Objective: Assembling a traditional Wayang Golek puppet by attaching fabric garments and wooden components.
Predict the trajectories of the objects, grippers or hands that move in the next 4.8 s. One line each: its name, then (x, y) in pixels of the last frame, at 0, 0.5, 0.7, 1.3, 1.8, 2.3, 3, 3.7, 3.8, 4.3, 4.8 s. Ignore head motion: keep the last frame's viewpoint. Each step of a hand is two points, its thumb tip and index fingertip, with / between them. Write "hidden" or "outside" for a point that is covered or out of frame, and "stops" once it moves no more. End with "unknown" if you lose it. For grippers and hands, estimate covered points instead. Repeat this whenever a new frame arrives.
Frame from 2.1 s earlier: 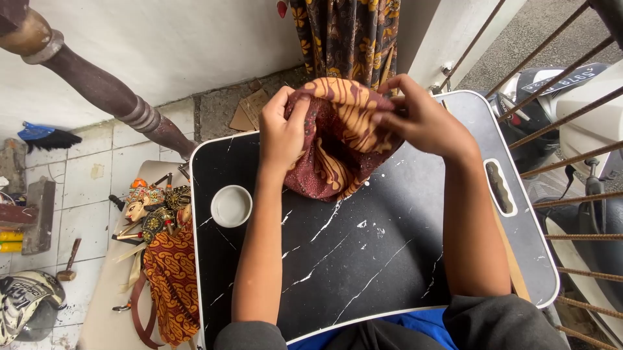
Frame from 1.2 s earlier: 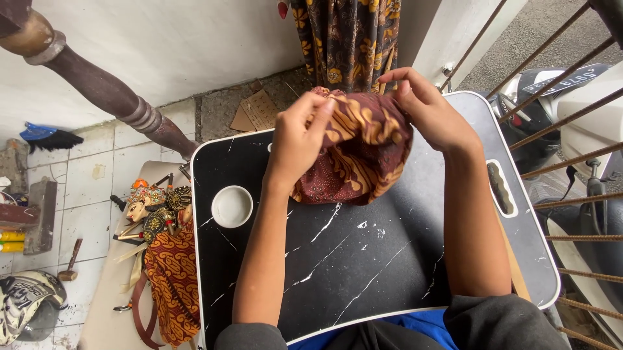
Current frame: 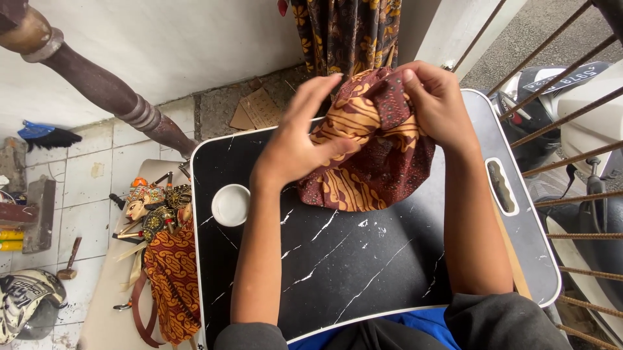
maroon and orange batik cloth garment: (370, 142) (353, 124) (351, 126) (361, 124) (346, 131) (334, 124) (371, 130) (373, 142) (367, 143) (358, 140) (339, 128)
left hand: (354, 145)/(339, 75) (306, 89)/(301, 98) (309, 86)/(308, 96) (291, 103)/(290, 93) (312, 90)/(313, 100) (281, 87)/(275, 103) (297, 126)/(303, 121) (327, 109)/(330, 107) (317, 100)/(324, 101) (293, 102)/(297, 106) (266, 84)/(285, 86)
right hand: (402, 72)/(390, 82) (391, 100)/(402, 66) (374, 115)/(379, 87) (421, 63)/(417, 85) (378, 102)/(375, 76) (352, 151)/(368, 104) (435, 83)/(427, 72) (396, 98)/(397, 98) (391, 116)/(392, 108) (412, 91)/(401, 87) (389, 107)/(399, 68)

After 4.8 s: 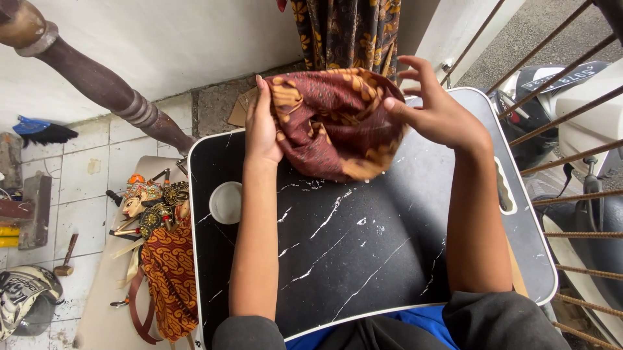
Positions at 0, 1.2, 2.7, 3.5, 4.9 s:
maroon and orange batik cloth garment: (337, 124) (352, 132) (347, 142) (366, 160) (354, 137)
left hand: (263, 80)/(282, 82) (314, 96)/(313, 89) (299, 92)/(309, 102) (340, 106)/(341, 103) (303, 87)/(306, 87)
right hand: (387, 103)/(397, 64) (370, 101)/(382, 82) (377, 99)/(371, 81) (380, 88)/(375, 95) (368, 117)/(382, 71)

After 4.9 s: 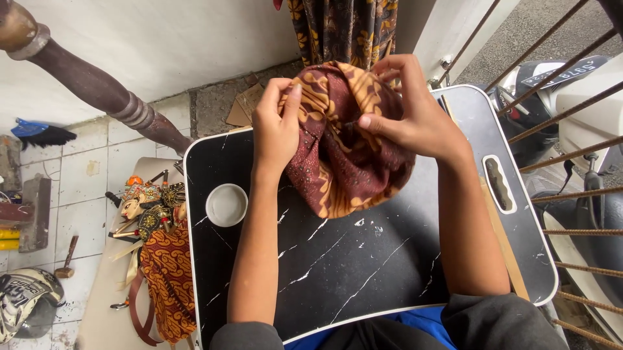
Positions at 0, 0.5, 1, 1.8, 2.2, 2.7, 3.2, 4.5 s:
maroon and orange batik cloth garment: (349, 139) (341, 151) (355, 155) (345, 116) (354, 120) (359, 129) (346, 113) (344, 126)
left hand: (296, 88)/(300, 89) (291, 86)/(303, 92) (326, 116)/(317, 82) (287, 75)/(299, 83) (287, 84)/(293, 89) (324, 88)/(314, 111) (297, 78)/(300, 90) (291, 73)/(299, 95)
right hand: (362, 118)/(377, 72) (360, 120)/(361, 103) (379, 78)/(365, 76) (376, 86)/(374, 83) (406, 66)/(388, 65) (421, 49)/(411, 44) (387, 83)/(383, 84) (371, 103)/(373, 95)

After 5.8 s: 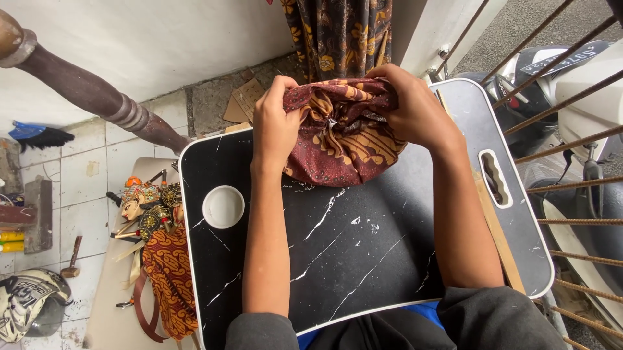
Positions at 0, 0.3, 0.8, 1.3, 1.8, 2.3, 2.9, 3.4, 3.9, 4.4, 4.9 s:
maroon and orange batik cloth garment: (341, 129) (342, 128) (349, 130) (357, 152) (360, 163) (357, 153) (356, 151) (364, 152) (368, 148) stops
left hand: (298, 99)/(297, 93) (297, 103)/(294, 91) (315, 128)/(314, 88) (327, 109)/(326, 104) (344, 145)/(348, 124) (352, 146)/(360, 139) (341, 154)/(351, 123) (358, 115)/(358, 101) (411, 94)/(410, 82) outside outside
right hand: (375, 111)/(365, 78) (391, 108)/(379, 76) (377, 105)/(377, 82) (381, 137)/(375, 95) (367, 143)/(364, 129) (375, 150)/(358, 132) (372, 168)/(361, 140) (381, 123)/(379, 102) (480, 79)/(476, 76) outside unknown

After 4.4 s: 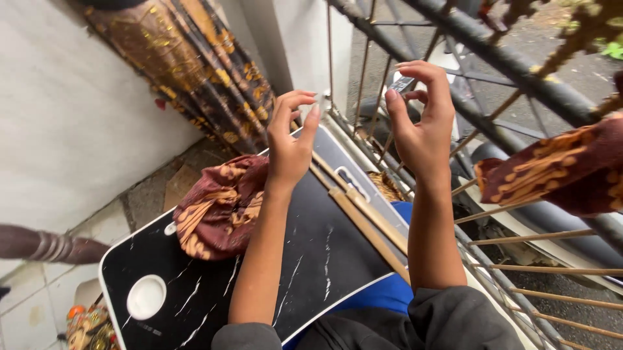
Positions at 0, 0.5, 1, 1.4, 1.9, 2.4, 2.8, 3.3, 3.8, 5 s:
red-brown wooden puppet torso with arms: hidden outside outside outside outside outside outside (215, 147) (139, 171) (203, 137)
left hand: (314, 109)/(316, 106) (502, 4)/outside outside outside outside outside (348, 42)/outside (226, 174)/(177, 151) (154, 184)/(138, 164) (169, 195)/(151, 163)
right hand: (393, 90)/(400, 72) (557, 13)/outside outside outside outside outside (401, 79)/(483, 9) (243, 198)/(278, 125) (179, 200)/(179, 131) (221, 144)/(235, 100)

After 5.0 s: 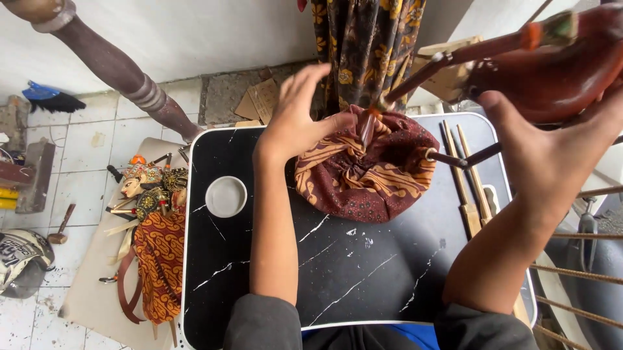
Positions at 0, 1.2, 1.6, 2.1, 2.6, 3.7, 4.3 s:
maroon and orange batik cloth garment: (366, 163) (302, 74) (299, 73) (311, 78) (309, 79) (311, 83) (317, 93)
red-brown wooden puppet torso with arms: (545, 78) (468, 86) (452, 94) (428, 86) (470, 78) (428, 93) (429, 95)
left hand: (353, 120)/(329, 65) (256, 73)/(269, 60) (260, 76)/(270, 62) (267, 81)/(293, 68) (252, 72)/(278, 61) (256, 78)/(281, 61) (264, 87)/(290, 69)
right hand: (486, 94)/(591, 40) (432, 101)/(509, 70) (430, 106)/(486, 80) (407, 97)/(456, 70) (443, 83)/(508, 56) (412, 106)/(456, 72) (409, 117)/(459, 70)

